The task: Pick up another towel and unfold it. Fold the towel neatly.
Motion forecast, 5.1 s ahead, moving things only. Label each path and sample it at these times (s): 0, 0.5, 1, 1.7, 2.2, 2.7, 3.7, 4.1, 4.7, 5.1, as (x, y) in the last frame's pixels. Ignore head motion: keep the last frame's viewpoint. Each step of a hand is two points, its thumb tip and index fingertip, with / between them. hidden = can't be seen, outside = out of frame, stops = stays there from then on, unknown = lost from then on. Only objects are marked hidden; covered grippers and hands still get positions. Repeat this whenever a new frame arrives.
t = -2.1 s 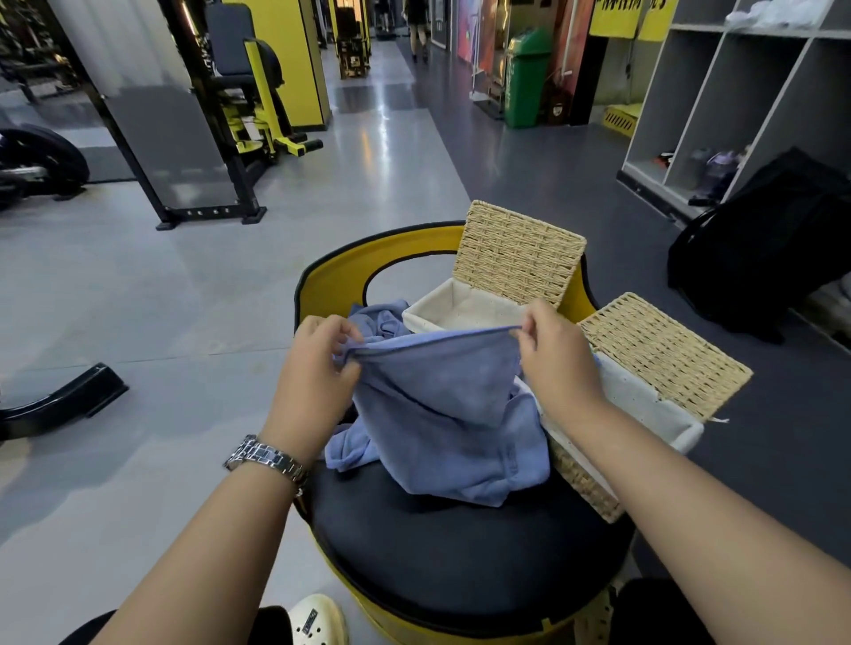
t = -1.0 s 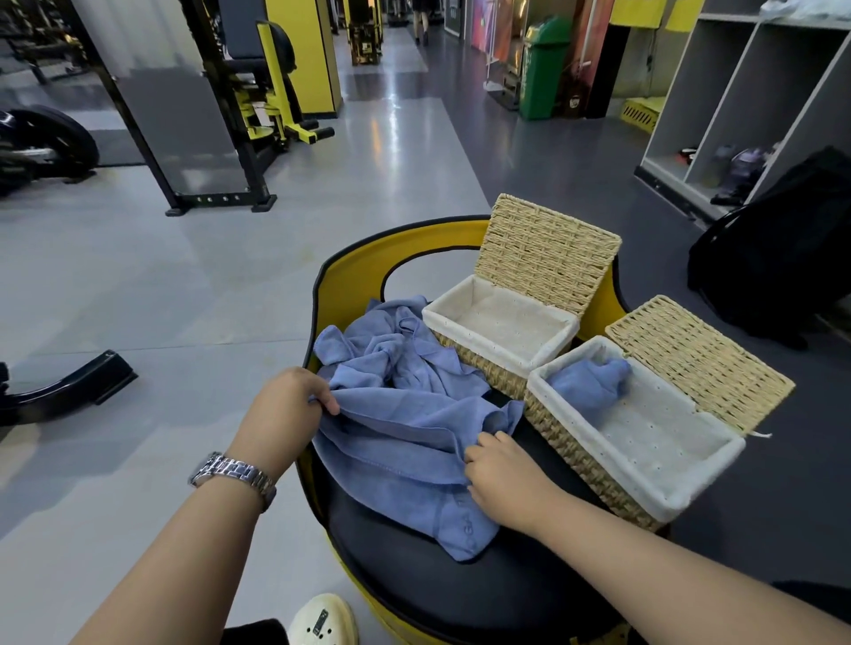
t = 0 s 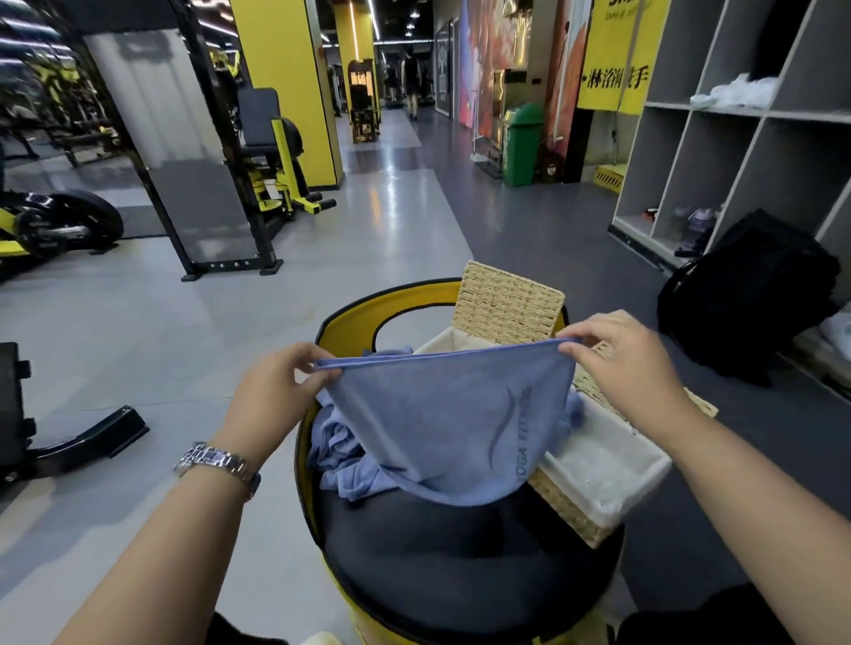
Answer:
blue towel: (452, 419) (469, 448) (486, 449) (448, 494) (435, 481) (432, 500) (422, 524) (424, 528) stops
left hand: (334, 366)/(336, 369) (328, 348)/(319, 369) (335, 388)/(329, 404) (343, 397)/(336, 401) (334, 481)/(344, 475) (347, 537)/(354, 533) (438, 595)/(455, 570) (456, 603)/(481, 565) outside/(491, 594) outside/(499, 608)
right hand: (563, 349)/(555, 339) (627, 345)/(617, 345) (633, 351)/(619, 353) (539, 373)/(532, 373) (527, 459)/(518, 458) (535, 525)/(521, 536) (514, 528)/(510, 517) (521, 514)/(517, 500) (498, 518)/(499, 506) (497, 534)/(491, 497)

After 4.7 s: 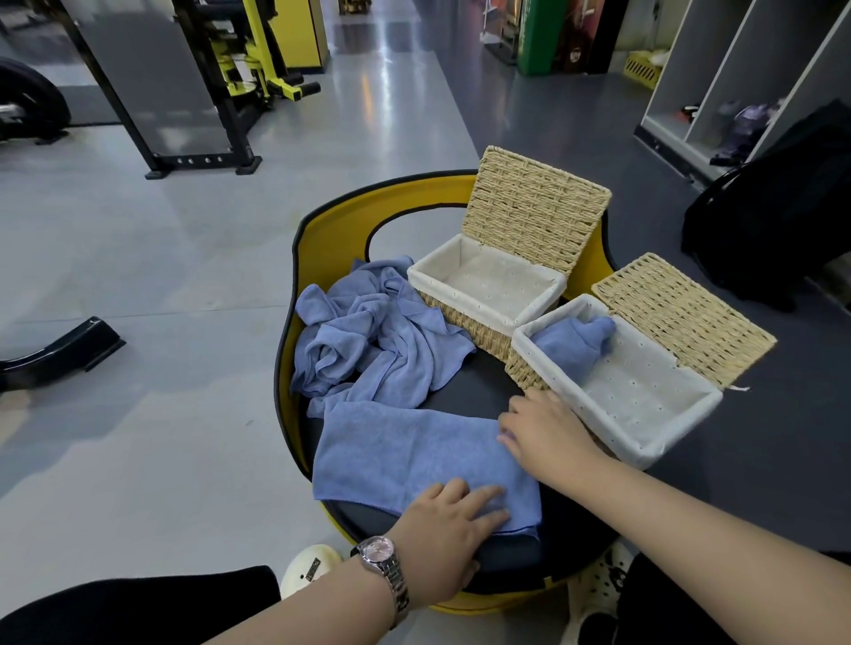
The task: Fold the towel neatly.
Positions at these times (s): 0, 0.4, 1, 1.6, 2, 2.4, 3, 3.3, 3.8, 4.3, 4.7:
blue towel: (425, 463) (428, 468) (431, 473) (434, 475) (463, 505) (468, 508) (494, 494) (487, 478) (454, 400) (452, 355) (456, 455)
left hand: (472, 601)/(501, 535) (470, 601)/(510, 548) (349, 419)/(358, 398) (350, 423)/(341, 413) (375, 446)/(359, 456) (426, 503)/(404, 485) (465, 464)/(428, 441) (446, 448)/(439, 421) (415, 396)/(412, 363) (412, 382)/(416, 356) (423, 515)/(438, 454)
right hand: (510, 453)/(512, 442) (509, 471)/(502, 430) (456, 416)/(451, 399) (476, 427)/(484, 410) (491, 464)/(509, 450) (472, 454)/(481, 451) (517, 461)/(497, 456) (501, 444)/(491, 425) (511, 387)/(508, 376) (521, 384)/(520, 369) (505, 517)/(476, 451)

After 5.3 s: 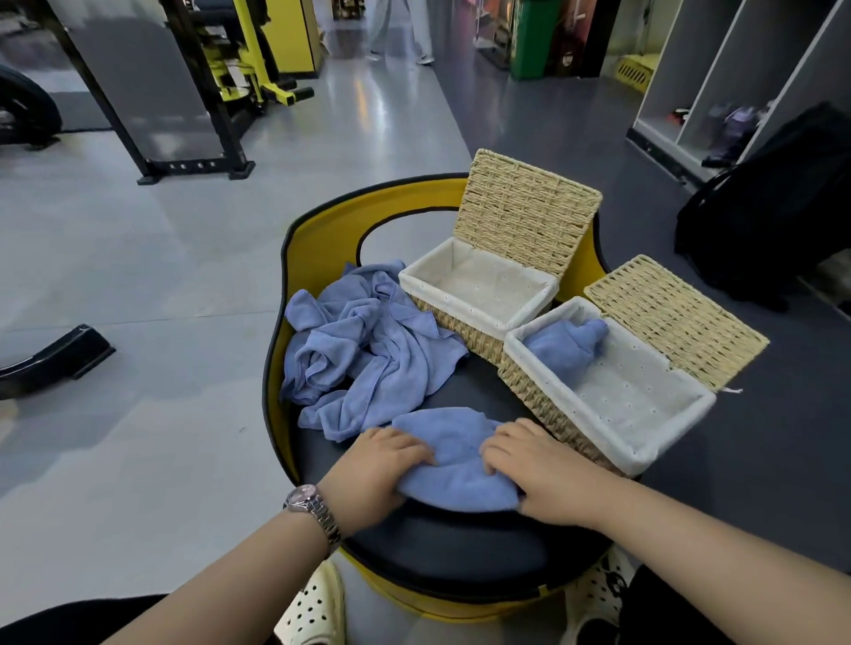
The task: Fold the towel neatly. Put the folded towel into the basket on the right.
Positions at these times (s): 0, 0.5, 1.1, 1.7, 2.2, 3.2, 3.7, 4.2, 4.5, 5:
blue towel: (455, 460) (458, 437) (460, 420) (464, 431) (624, 333) (625, 362) (627, 381) (617, 384) (624, 385) (608, 372)
left hand: (407, 486)/(434, 463) (433, 428)/(416, 403) (435, 477)/(441, 414) (433, 450)/(429, 424) (574, 370)/(564, 338) (584, 368)/(584, 345) (604, 387)/(593, 357) (591, 381)/(586, 361) (597, 378)/(599, 359) (383, 368)/(394, 364)
right hand: (514, 489)/(496, 472) (490, 427)/(503, 429) (473, 448)/(490, 418) (502, 447)/(501, 433) (651, 351)/(632, 329) (639, 365)/(609, 353) (621, 374)/(601, 362) (613, 383)/(602, 383) (622, 388)/(599, 382) (442, 384)/(442, 394)

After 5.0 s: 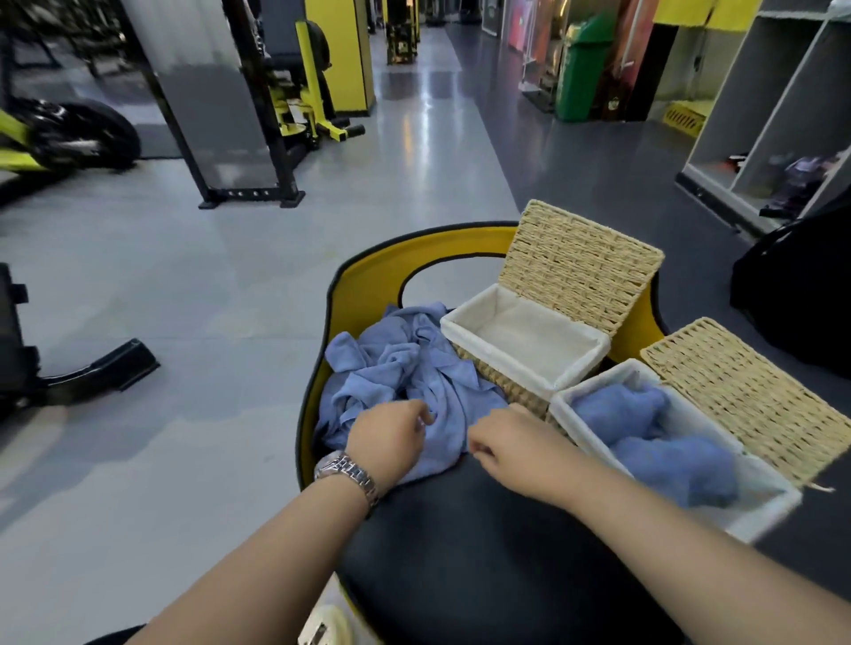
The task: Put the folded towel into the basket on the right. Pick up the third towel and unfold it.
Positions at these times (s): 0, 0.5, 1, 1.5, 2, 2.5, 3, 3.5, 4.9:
blue towel: (449, 406) (432, 421) (431, 467) (444, 471) (454, 463) (459, 462) (459, 454) (467, 396) (471, 464)
left hand: (419, 421)/(430, 417) (420, 439)/(404, 447) (433, 478)/(404, 481) (426, 473)/(449, 469) (453, 432)/(435, 411) (432, 387)/(448, 409) (386, 368)/(413, 362) (324, 342)/(354, 328) (332, 340)/(312, 374)
right hand: (482, 447)/(481, 457) (467, 449)/(465, 459) (478, 433)/(482, 401) (453, 450)/(430, 453) (461, 401)/(496, 405) (446, 404)/(481, 409) (535, 421)/(528, 421) (622, 316)/(597, 315) (665, 334)/(664, 349)

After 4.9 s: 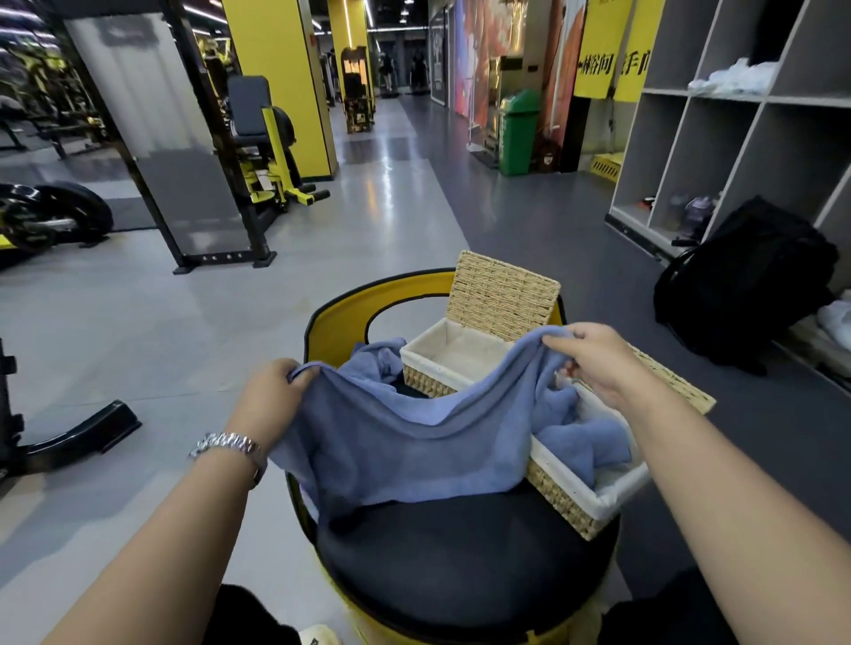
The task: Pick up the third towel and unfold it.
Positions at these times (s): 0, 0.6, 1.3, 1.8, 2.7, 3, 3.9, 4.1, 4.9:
blue towel: (419, 446) (430, 462) (431, 474) (436, 483) (496, 472) (502, 452) (473, 410) (443, 431) (446, 406)
left hand: (312, 365)/(298, 391) (361, 392)/(346, 417) (408, 391)/(419, 383) (412, 435)/(445, 425) (378, 488)/(393, 499) (425, 464)/(419, 462) (344, 398)/(368, 380) (339, 392)/(339, 394) (323, 363)/(344, 363)
right hand: (544, 339)/(545, 350) (521, 362)/(526, 386) (449, 407)/(440, 408) (465, 408)/(457, 404) (549, 369)/(538, 370) (574, 359)/(566, 358) (586, 329)/(586, 304) (557, 348)/(544, 340) (560, 327)/(548, 327)

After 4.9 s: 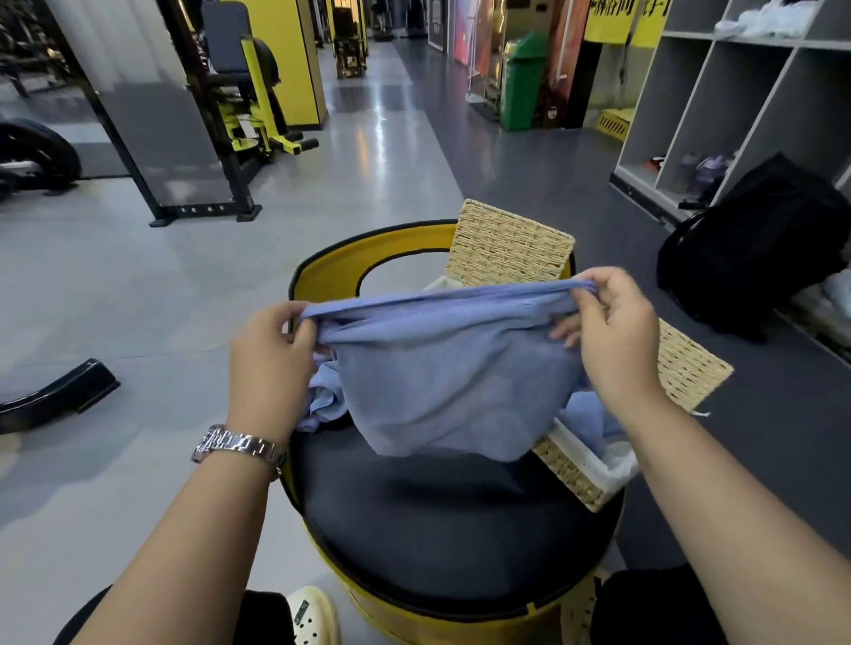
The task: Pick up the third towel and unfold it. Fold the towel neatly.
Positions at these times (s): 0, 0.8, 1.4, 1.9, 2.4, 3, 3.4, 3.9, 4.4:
blue towel: (452, 370) (416, 343) (430, 502) (435, 535) (437, 524) (436, 519) (433, 520) (467, 533) (502, 519)
left hand: (308, 317)/(333, 317) (287, 323)/(300, 282) (296, 515)/(285, 521) (319, 491)/(307, 505) (327, 468)/(329, 459) (370, 530)/(376, 467) (347, 509)/(330, 492) (437, 480)/(423, 484) (485, 522)/(489, 485)
right hand: (588, 280)/(577, 279) (544, 276)/(539, 272) (570, 508)/(566, 503) (536, 476)/(538, 476) (550, 510)/(540, 480) (483, 497)/(491, 464) (491, 503)/(484, 499) (422, 460)/(428, 480) (534, 475)/(543, 457)

